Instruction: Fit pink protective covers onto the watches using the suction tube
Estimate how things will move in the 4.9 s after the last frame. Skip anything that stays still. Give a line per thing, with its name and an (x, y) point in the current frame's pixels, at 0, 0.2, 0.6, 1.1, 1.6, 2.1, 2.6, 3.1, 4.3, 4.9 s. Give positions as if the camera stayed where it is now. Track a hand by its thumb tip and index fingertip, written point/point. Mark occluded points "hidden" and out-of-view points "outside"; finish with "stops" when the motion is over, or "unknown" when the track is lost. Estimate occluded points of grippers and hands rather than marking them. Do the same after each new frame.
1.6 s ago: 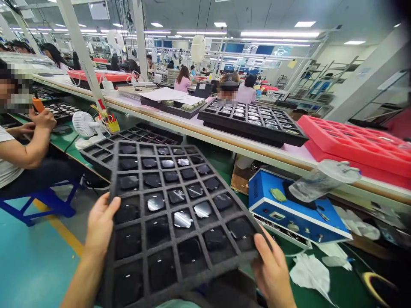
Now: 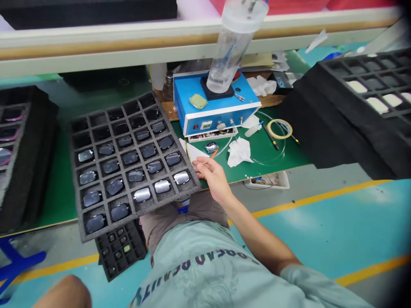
dark gray foam tray of watches: (128, 163) (129, 162) (130, 162) (130, 158) (119, 160) (132, 163) (128, 157) stops
clear suction tube: (225, 147) (224, 147) (226, 154) (256, 144) (241, 191) (257, 177) (249, 168) (238, 173) (231, 171) (231, 171)
black smartwatch body: (182, 177) (182, 177) (182, 177) (182, 177) hidden hidden hidden (173, 169) stops
right hand: (197, 164)/(197, 161) (198, 164)/(197, 162) (209, 157)/(207, 158) (260, 154)/(257, 155) (272, 168)/(260, 180) (240, 192)/(234, 193) (203, 171)/(207, 171) (192, 167)/(189, 164) (191, 169)/(185, 167) (190, 170)/(185, 167)

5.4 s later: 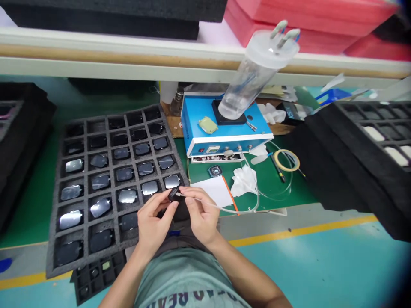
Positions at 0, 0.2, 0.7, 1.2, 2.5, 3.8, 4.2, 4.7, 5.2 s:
clear suction tube: (244, 212) (244, 213) (245, 212) (246, 212) (253, 213) (248, 214) stops
black smartwatch body: (173, 194) (173, 194) (173, 194) (173, 193) (177, 192) (181, 209) stops
black smartwatch body: (171, 181) (171, 181) (171, 181) (171, 181) (171, 181) (165, 189) (175, 188) stops
left hand: (175, 202)/(173, 191) (175, 202)/(173, 191) (175, 202)/(173, 191) (175, 203)/(172, 191) (174, 202)/(177, 191) (170, 193)/(165, 180) (177, 196)/(171, 188) stops
right hand: (188, 198)/(182, 197) (188, 198)/(182, 197) (187, 198)/(181, 197) (188, 198)/(181, 196) (198, 196)/(191, 194) (193, 195)/(187, 190) (196, 195)/(190, 190) stops

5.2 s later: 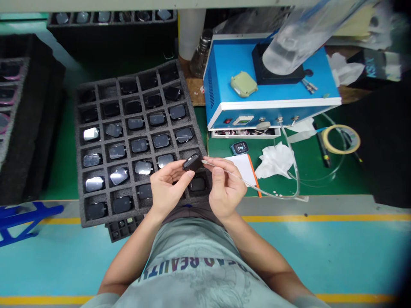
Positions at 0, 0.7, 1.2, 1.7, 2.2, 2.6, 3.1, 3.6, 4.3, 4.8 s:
clear suction tube: (283, 197) (283, 195) (285, 195) (285, 195) (285, 194) (285, 195) (260, 189) (263, 189) (264, 198) (255, 197)
black smartwatch body: (192, 163) (191, 163) (191, 162) (191, 162) (190, 163) (189, 164) (175, 164) (183, 176) (179, 180) (176, 182)
left hand: (195, 172)/(189, 163) (194, 173)/(187, 163) (193, 171)/(187, 163) (194, 172)/(187, 163) (193, 172)/(187, 163) (191, 173)/(187, 164) (179, 172)/(172, 160) (191, 183)/(181, 173) (197, 191)/(197, 184) (189, 177)/(186, 180)
right hand: (217, 169)/(210, 163) (215, 168)/(207, 163) (214, 167)/(205, 163) (213, 167)/(205, 164) (213, 167)/(204, 163) (212, 167)/(203, 165) (188, 170)/(182, 166) (192, 175)/(188, 176) (216, 169)/(211, 171) (207, 186)/(201, 181)

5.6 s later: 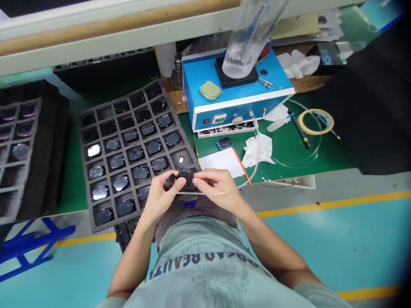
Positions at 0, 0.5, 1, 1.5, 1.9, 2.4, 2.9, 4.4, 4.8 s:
clear suction tube: (243, 186) (255, 181) (240, 185) (240, 186) (241, 181) (247, 191) (239, 177) (234, 174) (237, 172)
black smartwatch body: (170, 182) (170, 186) (174, 179) (176, 182) (177, 180) (165, 174) (162, 170) (172, 166) (170, 166)
left hand: (188, 178)/(185, 182) (187, 179)/(185, 182) (168, 170)/(174, 173) (174, 175)/(177, 175) (175, 176)/(179, 177) (166, 164)/(168, 172) (169, 168)/(165, 164) (174, 171)/(170, 162) (172, 171)/(169, 161)
right hand: (195, 180)/(190, 182) (212, 176)/(208, 178) (190, 184)/(186, 186) (189, 184)/(185, 185) (179, 186)/(185, 179) (211, 218)/(203, 186) (189, 168)/(186, 170) (188, 167)/(184, 166) (185, 167)/(180, 165)

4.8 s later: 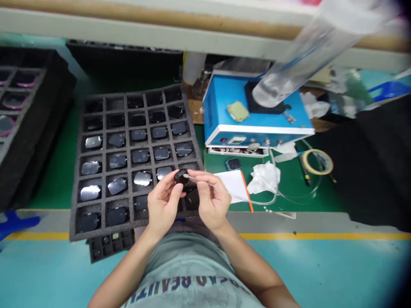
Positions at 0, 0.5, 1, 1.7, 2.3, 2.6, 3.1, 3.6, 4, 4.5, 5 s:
clear suction tube: (263, 204) (266, 200) (266, 199) (269, 203) (271, 200) (272, 200) (272, 200) (271, 201) (271, 202) (264, 217) (262, 224)
black smartwatch body: (182, 177) (181, 175) (181, 175) (181, 180) (180, 178) (180, 178) (180, 178) (180, 178) (180, 179) (164, 177) (157, 184)
left hand: (184, 184)/(179, 171) (182, 182)/(178, 170) (182, 182)/(178, 170) (176, 181)/(180, 174) (175, 180)/(175, 173) (174, 179)/(176, 173) (174, 180)/(175, 174) (173, 182)/(175, 175) (175, 182)/(176, 175) (172, 180)/(164, 166) (150, 183)/(167, 172)
right hand: (201, 183)/(195, 179) (199, 180)/(193, 177) (199, 179)/(192, 177) (199, 182)/(192, 182) (200, 180)/(192, 181) (199, 181)/(191, 182) (199, 181)/(191, 182) (199, 181)/(191, 182) (199, 184)/(193, 183) (202, 200)/(196, 194) (205, 219)/(198, 213)

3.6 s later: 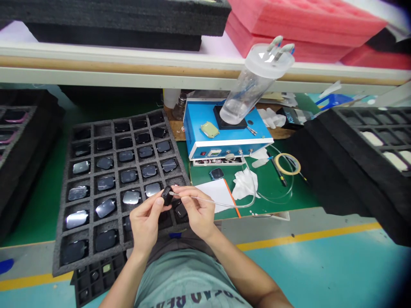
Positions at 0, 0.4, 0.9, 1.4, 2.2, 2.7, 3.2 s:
clear suction tube: (244, 206) (244, 208) (239, 222) (242, 229) (244, 227) (246, 222) hidden
black smartwatch body: (168, 195) (168, 195) (152, 195) (145, 203) (144, 205) (148, 201) hidden
left hand: (161, 199)/(163, 192) (163, 199)/(164, 192) (159, 198)/(152, 185) (138, 202)/(155, 190) (135, 200)/(152, 189) (132, 200)/(153, 190) unknown
right hand: (183, 196)/(177, 198) (184, 198)/(178, 198) (187, 213)/(181, 208) (193, 232)/(187, 227) (190, 231)/(184, 228) (188, 230)/(182, 227) (206, 256)/(199, 245)

